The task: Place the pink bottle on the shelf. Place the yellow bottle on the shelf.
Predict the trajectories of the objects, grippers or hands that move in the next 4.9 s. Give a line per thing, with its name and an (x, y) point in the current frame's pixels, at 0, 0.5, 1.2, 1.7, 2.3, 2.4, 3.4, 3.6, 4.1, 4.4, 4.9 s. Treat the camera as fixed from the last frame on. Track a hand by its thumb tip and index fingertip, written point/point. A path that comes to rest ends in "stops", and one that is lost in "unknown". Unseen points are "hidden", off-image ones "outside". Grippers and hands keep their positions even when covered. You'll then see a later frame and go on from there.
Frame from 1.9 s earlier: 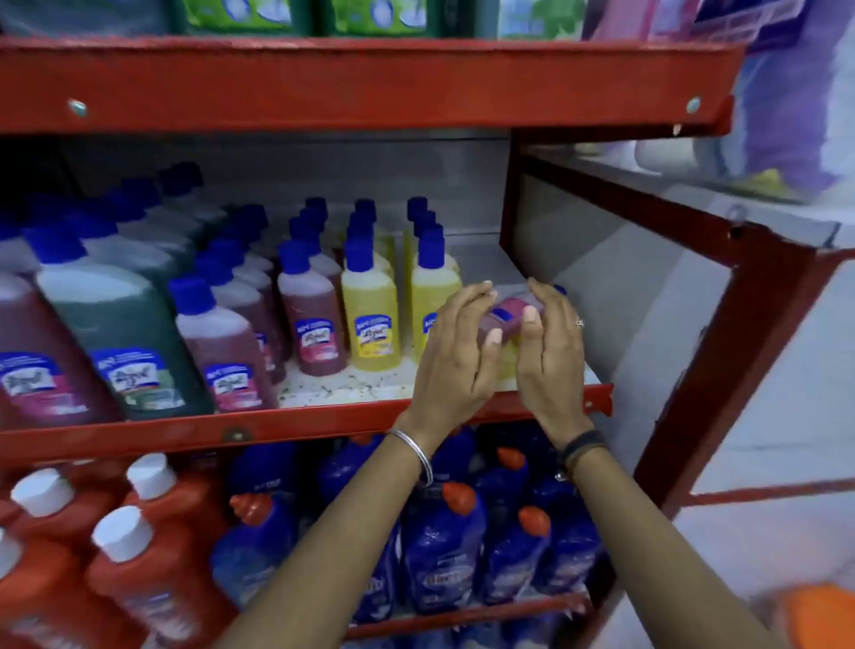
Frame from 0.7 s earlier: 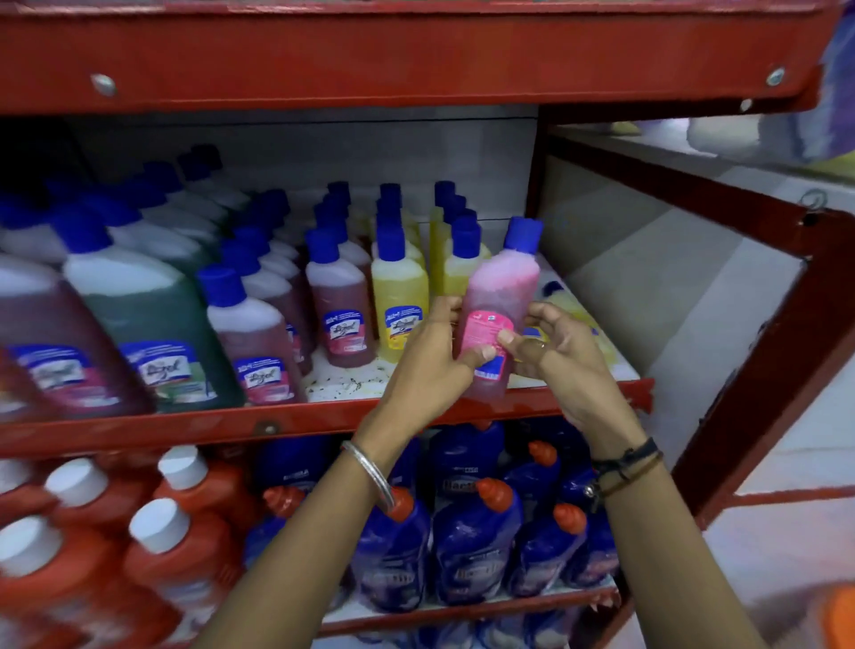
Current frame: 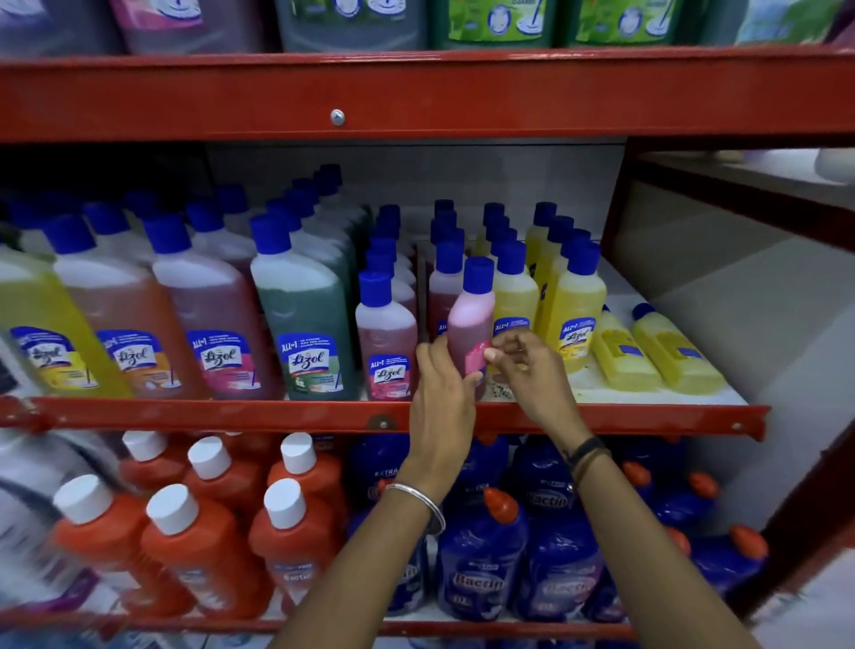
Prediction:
small light pink Lizol bottle with blue cap: (470, 328) (454, 324) (453, 332) stops
small yellow Lizol bottle with blue cap: (621, 352) (621, 352) (621, 352) (615, 334) (639, 335) (630, 331) (532, 333) (524, 336) stops
left hand: (476, 369)/(447, 335) (463, 396)/(428, 332) (560, 386)/(557, 332) (614, 357)/(610, 366) (640, 370)/(619, 331) (628, 378)/(609, 328) (499, 389)/(522, 369) (502, 388)/(502, 338) (509, 389)/(492, 336) (604, 344)/(599, 322) (679, 353)/(642, 360)
right hand: (487, 348)/(490, 345) (465, 357)/(468, 335) (611, 340)/(613, 332) (635, 345)/(645, 355) (637, 355)/(643, 351) (627, 360)/(640, 347) (517, 372)/(520, 349) (517, 371)/(529, 345) (520, 362)/(523, 341) (646, 330)/(638, 321) (676, 347)/(684, 370)

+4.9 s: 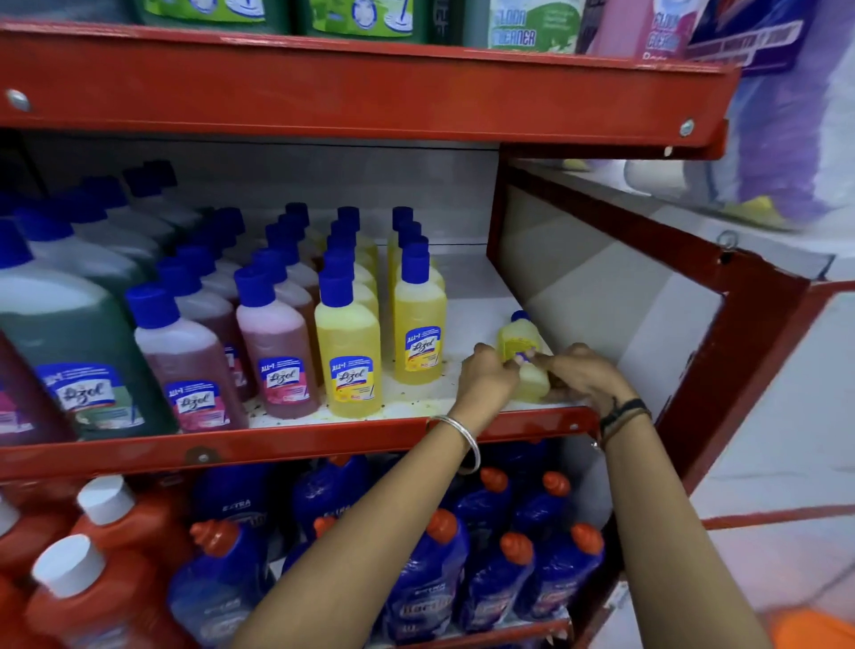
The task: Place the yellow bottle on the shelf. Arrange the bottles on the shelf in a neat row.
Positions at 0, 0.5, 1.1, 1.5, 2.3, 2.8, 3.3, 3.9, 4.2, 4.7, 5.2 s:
small yellow Lizol bottle with blue cap: (524, 357) (446, 335) (433, 346) (429, 341) (431, 354) stops
left hand: (520, 358)/(492, 366) (429, 388)/(415, 330) (407, 394)/(423, 380) (418, 404)/(397, 342) (367, 386)/(344, 351) (307, 384)/(316, 347) (278, 406)/(312, 363) (195, 354)/(256, 350) (171, 357)/(259, 370) (104, 401)/(148, 382) (106, 408)/(162, 384)
right hand: (521, 352)/(530, 374) (448, 377)/(451, 354) (418, 382)/(417, 358) (438, 365)/(435, 346) (456, 381)/(465, 349) (363, 369)/(371, 339) (374, 391)/(381, 360) (276, 370)/(307, 355) (267, 395)/(304, 366) (207, 430)/(237, 390) (155, 418)/(223, 389)

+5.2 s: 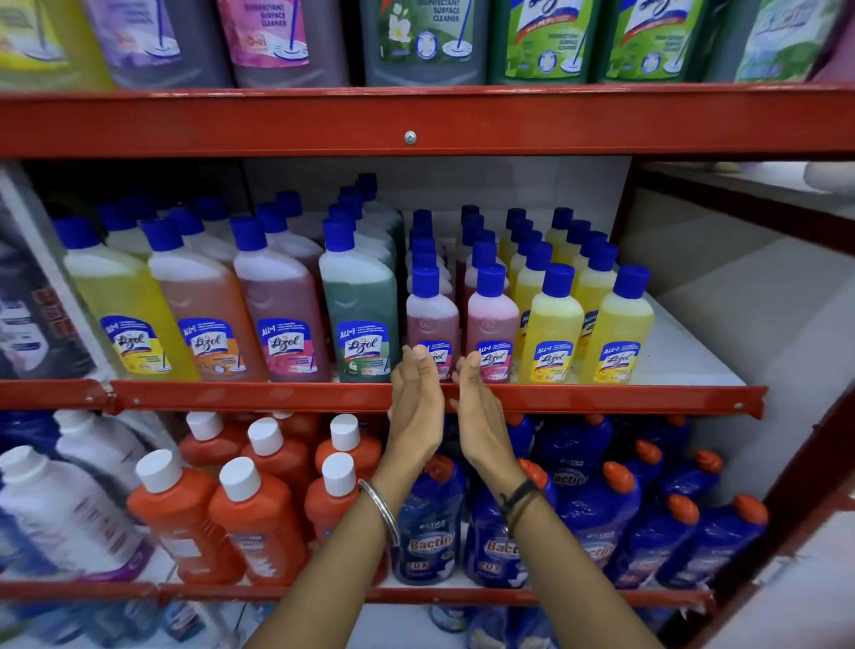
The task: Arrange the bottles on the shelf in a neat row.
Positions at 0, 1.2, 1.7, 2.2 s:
left hand: (422, 349)/(412, 343) (261, 342)/(262, 336) (161, 334)/(173, 330) (78, 340)/(120, 330)
right hand: (476, 354)/(455, 349) (293, 355)/(313, 343) (262, 358)/(273, 346) (137, 352)/(170, 340)

